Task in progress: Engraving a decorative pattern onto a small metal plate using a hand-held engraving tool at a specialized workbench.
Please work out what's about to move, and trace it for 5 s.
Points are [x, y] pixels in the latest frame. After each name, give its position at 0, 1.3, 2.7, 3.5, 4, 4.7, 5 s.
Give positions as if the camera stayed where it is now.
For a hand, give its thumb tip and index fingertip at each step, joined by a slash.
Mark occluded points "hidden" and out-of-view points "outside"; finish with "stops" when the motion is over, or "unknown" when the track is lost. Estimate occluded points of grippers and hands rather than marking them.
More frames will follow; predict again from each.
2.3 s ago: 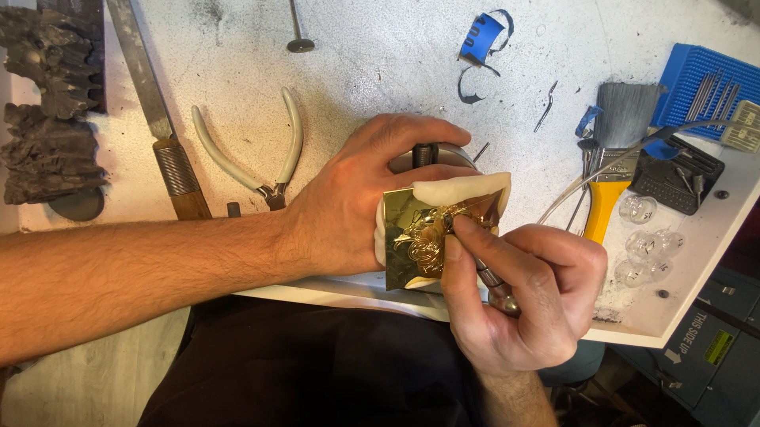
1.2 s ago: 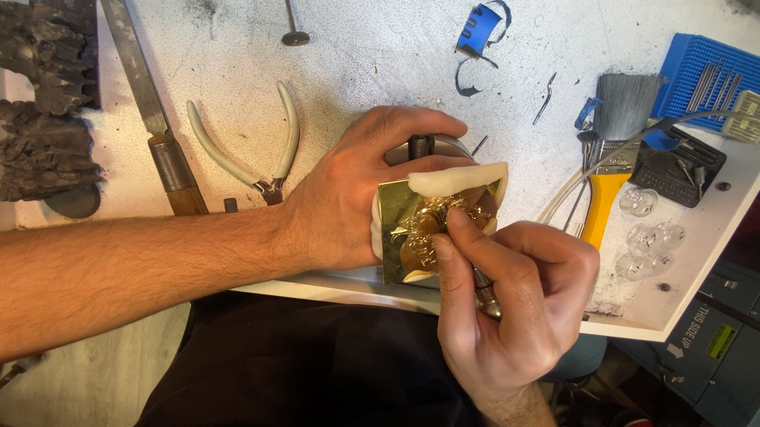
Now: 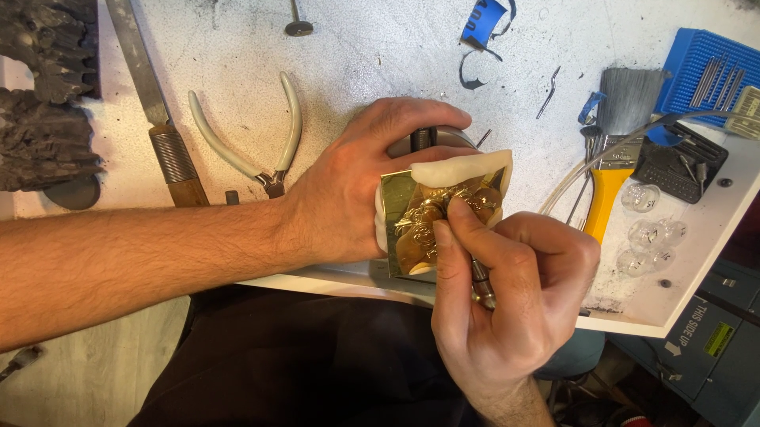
metal hand engraving tool: [479, 275] [491, 264] [502, 270] [480, 263] [477, 261] [474, 273] [477, 274]
left hand: [463, 218]/[472, 159] [465, 229]/[474, 165] [461, 233]/[476, 162] [442, 228]/[462, 142] [445, 226]/[460, 143] [437, 270]/[453, 135] [444, 240]/[496, 155]
right hand: [447, 217]/[465, 209] [453, 209]/[468, 200] [469, 234]/[494, 220] [448, 228]/[471, 214] [445, 222]/[462, 213] [444, 223]/[453, 222] [446, 224]/[451, 222]

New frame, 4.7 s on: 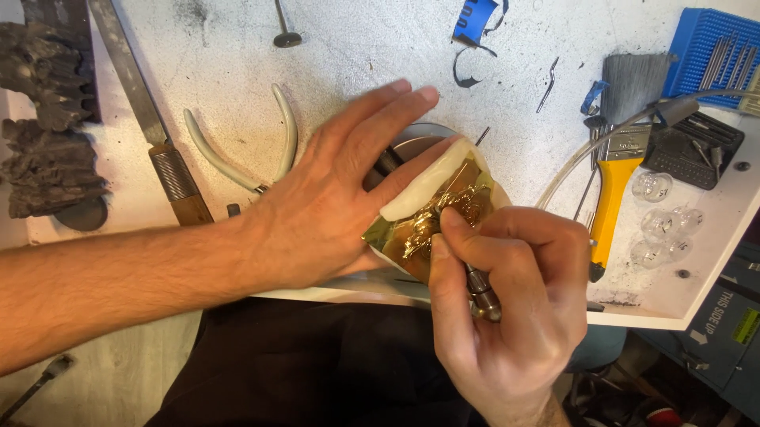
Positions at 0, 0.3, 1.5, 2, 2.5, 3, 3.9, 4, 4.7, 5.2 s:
metal hand engraving tool: [476, 280] [479, 280] [475, 283] [473, 280] [467, 281] [463, 282] [456, 284] [456, 284] [513, 307] [513, 265]
left hand: [442, 273]/[449, 139] [447, 244]/[494, 157] [454, 232]/[489, 157] [453, 209]/[484, 155] [447, 211]/[478, 148] [442, 201]/[474, 148] [452, 198]/[473, 145] [454, 200]/[473, 146] [463, 227]/[476, 142] [465, 241]/[489, 152]
right hand: [444, 229]/[453, 228] [445, 231]/[450, 229] [445, 227]/[448, 235] [441, 222]/[448, 236] [439, 224]/[445, 235] [439, 225]/[443, 241] [436, 229]/[438, 242] [435, 228]/[438, 241] [484, 252]/[506, 249] [459, 253]/[531, 222]

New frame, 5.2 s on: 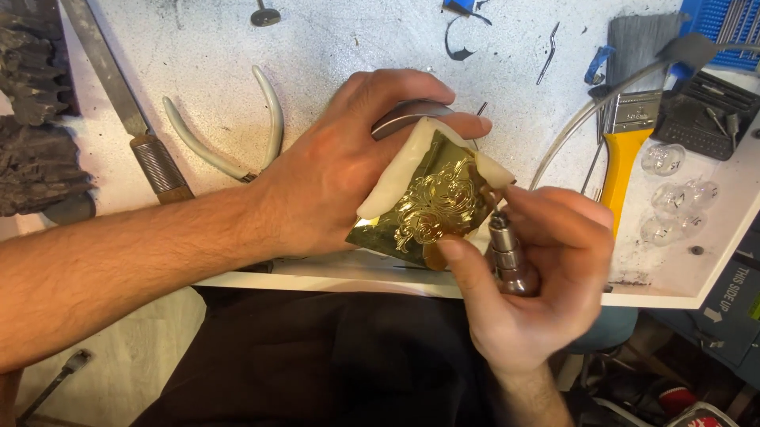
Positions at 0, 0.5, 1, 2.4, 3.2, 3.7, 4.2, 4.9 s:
brass plate mounted on engraving ball vise: [432, 196] [429, 194] [429, 194] [434, 197] [464, 198] stops
metal hand engraving tool: [506, 247] [502, 239] [507, 252] [517, 247] [519, 234] [518, 231] [518, 232] [536, 207]
left hand: [454, 223]/[477, 126] [454, 214]/[473, 127] [452, 216]/[473, 124] [401, 242]/[511, 96] [425, 185]/[443, 131] [439, 178]/[441, 133] [434, 174]/[438, 137] [428, 217]/[454, 148]
right hand: [449, 236]/[524, 200] [458, 232]/[516, 197] [474, 239]/[520, 213] [498, 242]/[522, 216] [500, 204]/[516, 182] [501, 202]/[512, 185] [501, 200]/[509, 187] [531, 211]/[548, 193]

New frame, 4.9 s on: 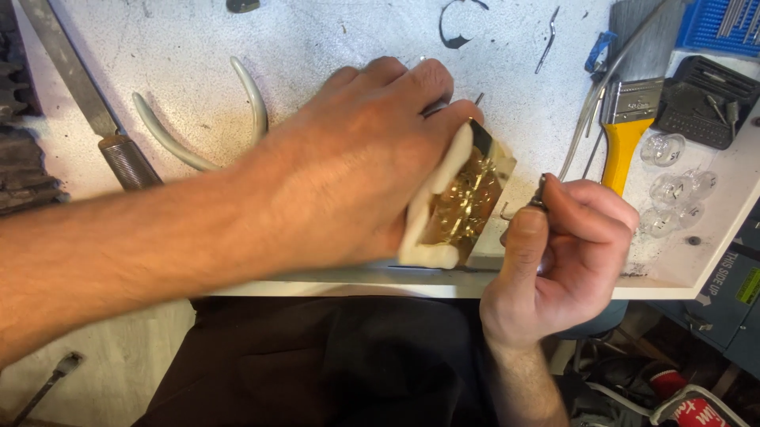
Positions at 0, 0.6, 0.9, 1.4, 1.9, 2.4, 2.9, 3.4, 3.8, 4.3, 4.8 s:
brass plate mounted on engraving ball vise: [458, 196] [458, 186] [445, 189] [437, 190] [431, 191] [430, 190] [428, 188] [426, 189] stops
metal hand engraving tool: [539, 208] [588, 228] [571, 231] [583, 218] [564, 183] [556, 180] [558, 164] [551, 169] [553, 174] [549, 176] [547, 179]
left hand: [425, 218]/[451, 145] [393, 186]/[433, 130] [435, 255]/[457, 126] [450, 223]/[469, 152] [448, 226]/[477, 157] [443, 228]/[474, 160] [439, 224]/[464, 167] [436, 225]/[465, 167] [430, 229]/[463, 160] [436, 231]/[466, 165] [436, 230]/[468, 167]
right hand: [534, 212]/[551, 192] [583, 234]/[600, 219] [566, 228]/[580, 210] [574, 206]/[592, 188] [555, 170]/[569, 158] [546, 165]/[557, 158] [556, 163]/[568, 151] [541, 162]/[556, 152] [539, 161]/[552, 151] [535, 162]/[548, 149] [531, 163]/[543, 151]

